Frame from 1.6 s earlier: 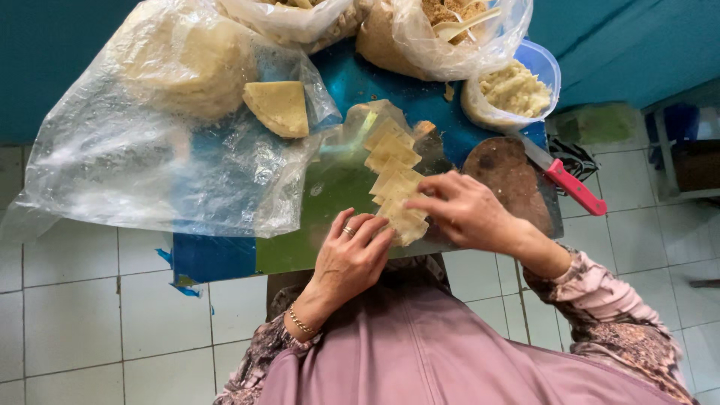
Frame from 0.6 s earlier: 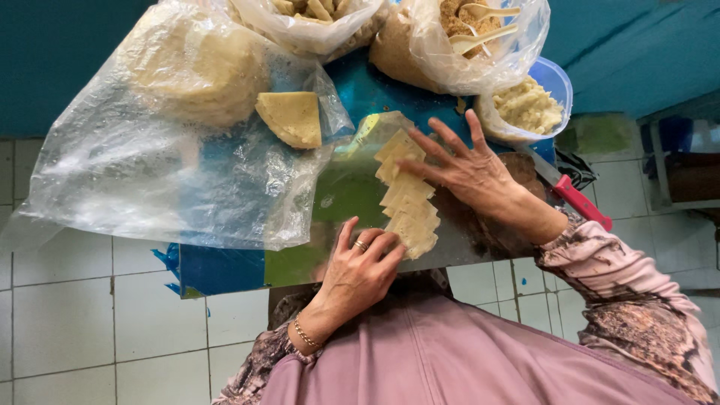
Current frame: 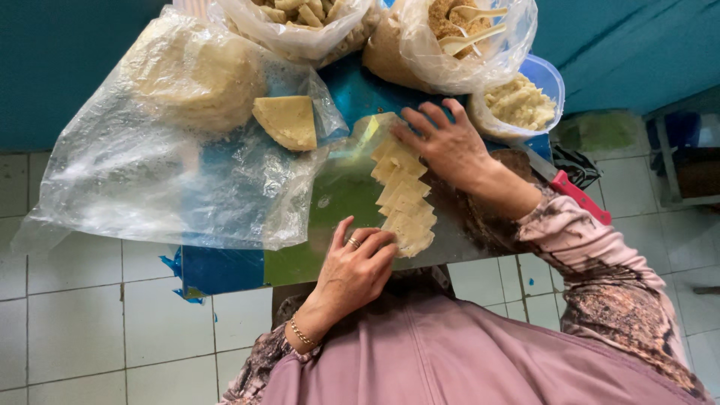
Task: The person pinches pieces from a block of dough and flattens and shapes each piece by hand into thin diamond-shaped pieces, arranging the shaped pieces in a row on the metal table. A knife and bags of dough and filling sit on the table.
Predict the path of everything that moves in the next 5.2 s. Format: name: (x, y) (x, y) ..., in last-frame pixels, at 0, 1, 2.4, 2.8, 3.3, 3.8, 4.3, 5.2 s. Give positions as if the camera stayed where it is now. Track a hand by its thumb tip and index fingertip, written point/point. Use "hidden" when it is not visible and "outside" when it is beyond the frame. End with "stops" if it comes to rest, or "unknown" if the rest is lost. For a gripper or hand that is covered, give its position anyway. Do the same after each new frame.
left hand: (389, 262)/(393, 251) (377, 199)/(387, 169) (391, 248)/(393, 235) stops
right hand: (426, 142)/(395, 123) (429, 158)/(394, 133) (429, 217)/(397, 202) (439, 171)/(409, 152) (442, 203)/(423, 188) (494, 121)/(514, 95) (511, 138)/(509, 123) (523, 148)/(522, 117)

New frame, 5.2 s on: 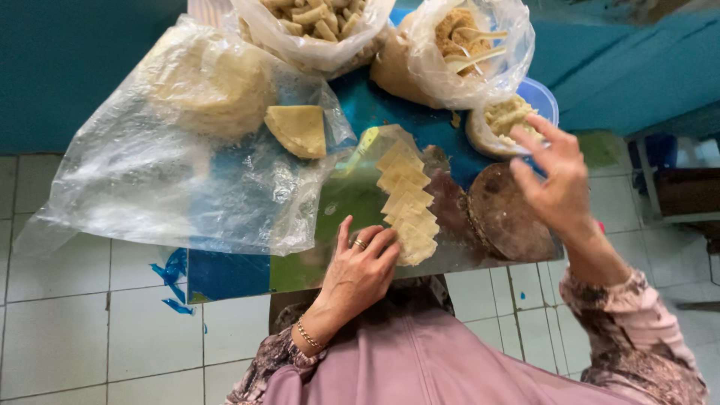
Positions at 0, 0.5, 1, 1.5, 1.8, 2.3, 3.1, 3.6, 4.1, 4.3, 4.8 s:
white plastic spoon: (462, 64) (462, 64) (454, 58) (478, 56) (469, 70) (478, 66) (434, 250) (470, 199) hidden hidden hidden
left hand: (390, 260)/(396, 243) (385, 258)/(389, 245) (386, 258)/(387, 246) (385, 259)/(388, 246) (383, 256)/(388, 244) (386, 258)/(390, 246) (391, 258)/(403, 238) (382, 259)/(386, 244) (387, 251)/(381, 250) (389, 246)/(384, 245) (391, 255)/(394, 239)
right hand: (519, 163)/(518, 133) (455, 70)/(467, 51) (444, 56)/(449, 51) (484, 60)/(478, 56) (471, 74)/(470, 68) (480, 64)/(478, 61) (431, 233)/(425, 222) (474, 178)/(468, 172) unknown

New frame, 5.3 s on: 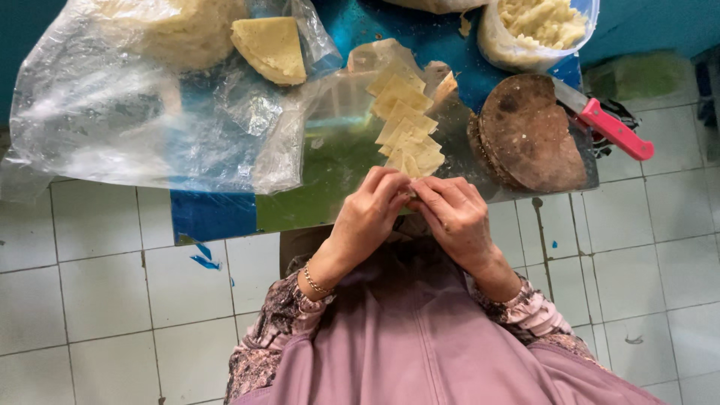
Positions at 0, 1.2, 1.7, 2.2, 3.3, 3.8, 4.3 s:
left hand: (402, 196)/(405, 181) (394, 158)/(393, 156) (395, 199)/(395, 191) (404, 198)/(401, 193) (400, 203)/(405, 196) (396, 198)/(407, 189) (403, 203)/(406, 194)
right hand: (418, 202)/(416, 181) (416, 180)/(411, 173) (409, 194)/(417, 189) (416, 200)/(415, 192) (421, 197)/(420, 189) (424, 193)/(421, 183) (423, 199)/(420, 192)

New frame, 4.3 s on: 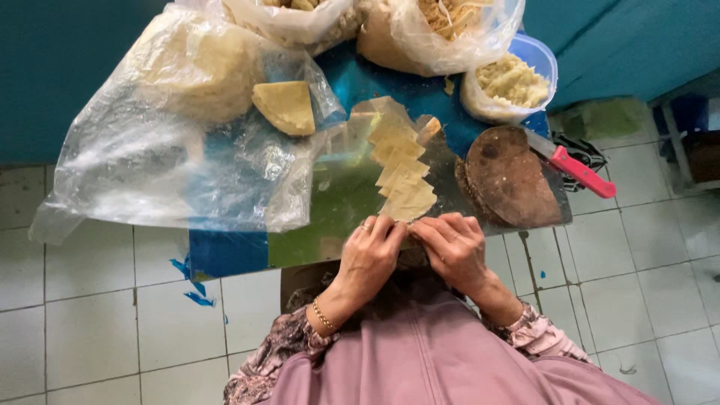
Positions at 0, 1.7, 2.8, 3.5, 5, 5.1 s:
white plastic spoon: hidden (459, 16) hidden (423, 196) (446, 31) (446, 31)
left hand: (400, 237)/(402, 227) (387, 237)/(392, 220) (381, 235)/(384, 220) (387, 224)/(394, 206) (382, 226)/(375, 216) (386, 227)/(377, 219)
right hand: (417, 233)/(415, 226) (478, 6)/(482, 16) unknown

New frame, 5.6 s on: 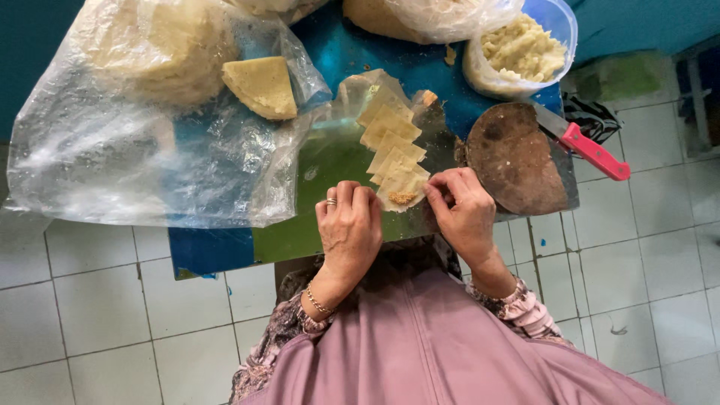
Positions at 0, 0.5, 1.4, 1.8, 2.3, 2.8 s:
left hand: (378, 201)/(371, 199) (379, 204)/(374, 196) (385, 210)/(396, 197) (391, 218)/(392, 214) (391, 227)/(396, 216) (394, 220)/(395, 213)
right hand: (427, 185)/(434, 182) (422, 193)/(429, 186) (413, 205)/(405, 191) (405, 219)/(408, 212) stops

